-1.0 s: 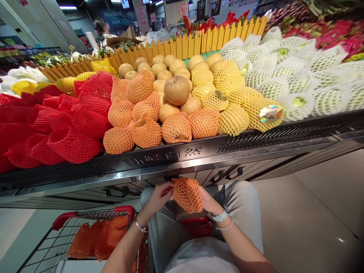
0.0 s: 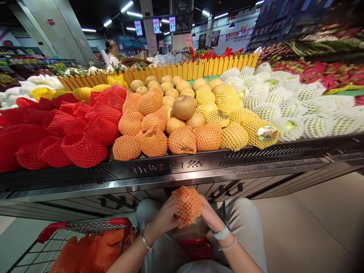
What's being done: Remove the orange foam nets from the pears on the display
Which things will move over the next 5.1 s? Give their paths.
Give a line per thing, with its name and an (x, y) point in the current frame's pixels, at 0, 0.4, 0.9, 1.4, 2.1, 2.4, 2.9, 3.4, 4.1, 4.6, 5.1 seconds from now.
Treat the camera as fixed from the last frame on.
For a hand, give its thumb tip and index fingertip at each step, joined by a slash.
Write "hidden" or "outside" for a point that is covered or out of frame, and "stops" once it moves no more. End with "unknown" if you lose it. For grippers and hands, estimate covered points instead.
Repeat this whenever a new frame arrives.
orange foam net: (187, 206) (163, 190) (155, 185) (170, 197) (179, 208) (177, 200) (176, 202) (175, 197) (178, 199) (181, 196) (185, 200)
brown round pear: (184, 107) (184, 107) (182, 103) (196, 185) (194, 206) (193, 198) (190, 199) (180, 196) (179, 199) (179, 196) (184, 200)
left hand: (182, 218)/(187, 205) (160, 193)/(153, 181) (147, 190)/(148, 175) (175, 209)/(172, 193) (186, 227)/(189, 216) (179, 213)/(184, 212) (181, 214)/(183, 207) (182, 210)/(181, 198) (173, 197)/(173, 192) (176, 196)/(173, 189) (182, 204)/(180, 192)
right hand: (187, 201)/(183, 195) (191, 131)/(200, 107) (175, 117)/(184, 90) (194, 206)/(197, 171) (194, 220)/(188, 190) (193, 207)/(189, 184) (191, 201)/(187, 185) (184, 207)/(188, 179) (205, 189)/(200, 188) (205, 185)/(199, 183) (200, 192)/(193, 184)

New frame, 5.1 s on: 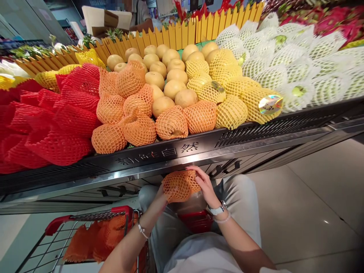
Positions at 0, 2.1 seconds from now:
left hand: (178, 189)/(176, 177) (164, 180)/(171, 180)
right hand: (194, 176)/(187, 169) (198, 189)/(187, 170)

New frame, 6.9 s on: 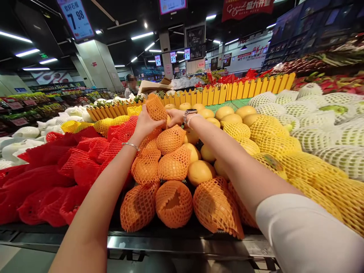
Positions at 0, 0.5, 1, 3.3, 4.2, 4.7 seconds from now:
orange foam net: (156, 109) (164, 116) (177, 123) (179, 126) stops
brown round pear: (156, 111) (164, 117) (177, 124) (179, 127) stops
yellow round pear: (169, 112) (171, 109) (182, 104) (199, 136) stops
left hand: (165, 123)/(154, 108) (171, 130)/(163, 114) (172, 129)/(165, 119) unknown
right hand: (168, 127)/(164, 119) (169, 117)/(171, 107) (182, 114)/(184, 96) (230, 250)/(210, 203) outside unknown

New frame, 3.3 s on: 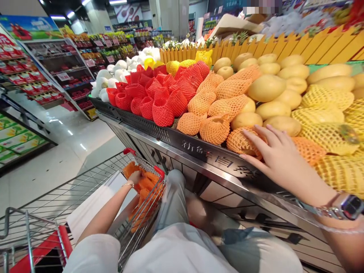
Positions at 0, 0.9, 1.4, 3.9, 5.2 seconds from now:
orange foam net: hidden (205, 167) (213, 201) (207, 200) (202, 174)
right hand: (243, 154)/(244, 131) (220, 176)/(218, 168) unknown

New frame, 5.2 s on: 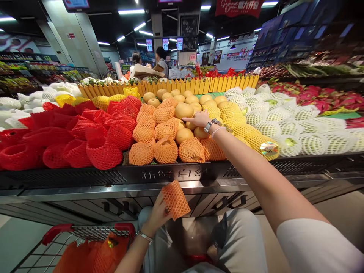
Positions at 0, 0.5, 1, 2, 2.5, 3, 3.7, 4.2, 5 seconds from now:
yellow round pear: (184, 111) (177, 110) (185, 107) (205, 197) (198, 209) (184, 200) (174, 195) (173, 196) (193, 213)
orange foam net: (176, 199) (177, 200) (175, 196) (182, 206) (184, 210) (179, 209) (173, 202) (172, 201) (193, 212)
left hand: (174, 209)/(175, 202) (169, 209)/(173, 203) (169, 206)/(173, 197) (181, 216)/(181, 211) (184, 223)/(188, 213) (178, 204)/(181, 195) unknown
right hand: (182, 115)/(192, 114) (173, 102)/(183, 103) (186, 96)/(187, 101) (205, 210)/(205, 181) (199, 221)/(188, 185) (188, 217)/(182, 184) (183, 214)/(179, 204) (188, 207)/(181, 199) (201, 195)/(197, 192)

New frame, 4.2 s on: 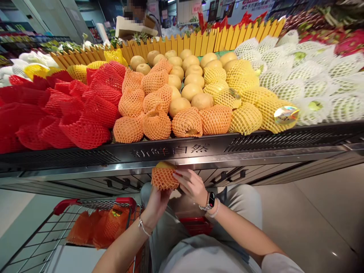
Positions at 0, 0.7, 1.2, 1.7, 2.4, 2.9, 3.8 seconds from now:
yellow round pear: (166, 174) (186, 189) (179, 182) (185, 183) (191, 181) (181, 184) (179, 181)
orange foam net: (165, 178) (187, 188) (186, 178) (189, 181) (191, 182) (182, 184) (180, 181)
left hand: (162, 175)/(164, 170) (183, 189)/(181, 180) (180, 189)/(173, 177) unknown
right hand: (181, 183)/(173, 176) (195, 171)/(191, 168) (225, 180)/(215, 170) (204, 180)/(194, 165) (202, 176)/(193, 173) (195, 177)/(188, 174) (195, 181)/(193, 183)

